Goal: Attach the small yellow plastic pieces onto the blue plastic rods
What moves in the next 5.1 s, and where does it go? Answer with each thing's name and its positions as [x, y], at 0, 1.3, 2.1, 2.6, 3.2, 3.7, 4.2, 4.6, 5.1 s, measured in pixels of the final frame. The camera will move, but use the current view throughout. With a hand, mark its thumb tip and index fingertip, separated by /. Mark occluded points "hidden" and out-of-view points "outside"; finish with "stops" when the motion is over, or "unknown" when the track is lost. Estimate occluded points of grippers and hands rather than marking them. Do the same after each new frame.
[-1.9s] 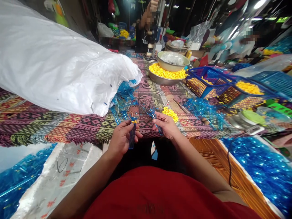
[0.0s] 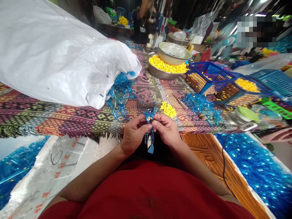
blue plastic rod with yellow piece: [148, 125] [154, 120] [153, 120] stops
left hand: [152, 125]/[152, 120] [153, 124]/[152, 120] [152, 128]/[153, 126] [149, 127]/[152, 119] [149, 126]/[151, 116] [151, 127]/[152, 116] [151, 129]/[151, 115] [149, 126]/[150, 124] [152, 131]/[153, 135]
right hand: [152, 122]/[151, 120] [156, 115]/[158, 120] [153, 117]/[155, 122] [150, 118]/[153, 120] [152, 114]/[153, 121] [153, 114]/[155, 120] [150, 116]/[151, 119] [151, 115]/[152, 117] [150, 117]/[151, 120]

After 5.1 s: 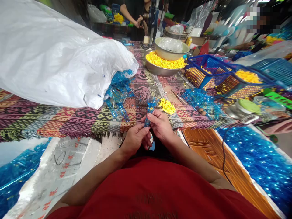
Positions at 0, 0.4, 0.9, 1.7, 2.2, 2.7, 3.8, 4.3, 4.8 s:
blue plastic rod with yellow piece: [149, 117] [148, 121] [135, 114] [151, 126] [143, 132] [148, 124] [146, 126] [145, 119] [148, 119]
left hand: [150, 128]/[151, 132] [145, 119]/[146, 116] [137, 110]/[136, 107] [152, 135]/[151, 132] [148, 135]/[149, 133] [147, 130]/[147, 124] [145, 129]/[143, 129] [135, 126]/[137, 126] [144, 123]/[145, 121]
right hand: [147, 114]/[149, 117] [144, 121]/[146, 120] [140, 126]/[142, 131] [144, 144]/[143, 120] [153, 129]/[146, 115] [150, 127]/[145, 119] [149, 128]/[144, 123] [159, 112]/[154, 108] [145, 124]/[144, 128]

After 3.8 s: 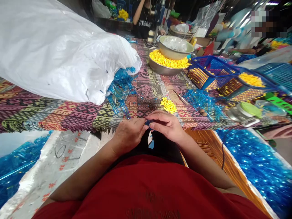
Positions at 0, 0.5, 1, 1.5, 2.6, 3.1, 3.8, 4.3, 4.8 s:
blue plastic rod with yellow piece: [147, 123] [146, 116] [150, 116] [135, 120] [145, 123] [144, 120] [145, 124] [134, 123] [105, 123]
left hand: [146, 126]/[144, 126] [137, 122]/[138, 123] [146, 120]/[146, 118] [138, 110]/[134, 109] [152, 122]/[151, 118] [144, 116]/[147, 122] [148, 126]/[148, 130] [136, 119]/[137, 122] [112, 114]/[107, 112]
right hand: [150, 125]/[146, 120] [161, 109]/[156, 105] [147, 121]/[146, 125] [139, 127]/[140, 132] [155, 118]/[152, 119] [148, 120]/[146, 125] [177, 109]/[174, 109] [152, 115]/[147, 115] [128, 111]/[126, 103]

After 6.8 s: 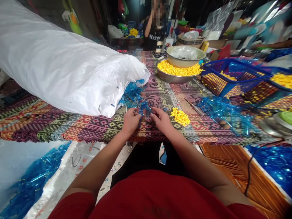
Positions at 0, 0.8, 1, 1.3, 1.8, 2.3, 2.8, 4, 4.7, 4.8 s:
translucent blue plastic rod: [149, 109] [158, 109] [158, 110] [158, 110] [158, 109] [150, 112] [143, 118] [144, 115] hidden hidden
translucent blue plastic rod: hidden [140, 108] [139, 109] [139, 109] [141, 110] [136, 112] [136, 117] stops
left hand: [140, 115]/[140, 110] [128, 107]/[128, 104] [124, 111]/[127, 103] [128, 112]/[125, 111] [135, 111]/[137, 107] [137, 113]/[138, 114] [140, 114]/[142, 114] [135, 97]/[142, 94] [153, 101]/[160, 102] [154, 103]/[160, 104]
right hand: [150, 115]/[149, 108] [158, 112]/[158, 104] [158, 111]/[159, 104] [158, 112]/[159, 104] [158, 111]/[159, 104] [149, 114]/[149, 107] [144, 120]/[141, 113] [147, 118]/[143, 115] [144, 121]/[140, 120] [145, 121]/[140, 120]

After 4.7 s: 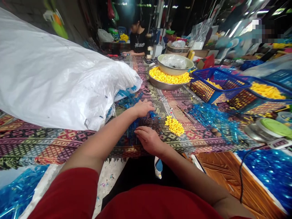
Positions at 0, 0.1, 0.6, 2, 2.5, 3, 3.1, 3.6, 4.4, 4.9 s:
bunch of blue plastic rods: [127, 97] [127, 97] [123, 93] [123, 100] [128, 106] [124, 101] [123, 99] [120, 101] [121, 102] [119, 99]
left hand: [146, 110]/[154, 111] [148, 112]/[154, 113] [123, 95]/[121, 95] [122, 107]/[121, 101] [128, 109]/[128, 105] [126, 106]/[124, 105] [122, 101]/[120, 101] [119, 103]/[118, 101] [126, 110]/[125, 106] [116, 100]/[113, 98]
right hand: [138, 135]/[133, 134] [139, 135]/[134, 133] [139, 135]/[134, 132] [151, 118]/[150, 109] [175, 113]/[175, 109] [168, 117]/[167, 114] [164, 115]/[162, 113] [145, 115]/[141, 111] [129, 108]/[128, 99] [127, 114]/[129, 109]

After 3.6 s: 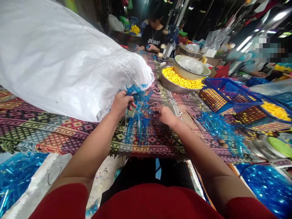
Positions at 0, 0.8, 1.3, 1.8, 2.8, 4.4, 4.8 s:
bunch of blue plastic rods: [136, 96] [139, 98] [133, 94] [138, 94] [150, 115] [139, 126] [138, 126]
left hand: [135, 98]/[134, 96] [143, 107]/[141, 103] [132, 95]/[128, 92] [136, 98]/[132, 94] [158, 117]/[151, 113] [135, 122]/[135, 123] [133, 103]/[133, 103]
right hand: [155, 115]/[151, 110] [148, 106]/[146, 95] [137, 111]/[139, 106] [146, 106]/[149, 100] [151, 123]/[151, 112] [148, 132]/[145, 129] unknown

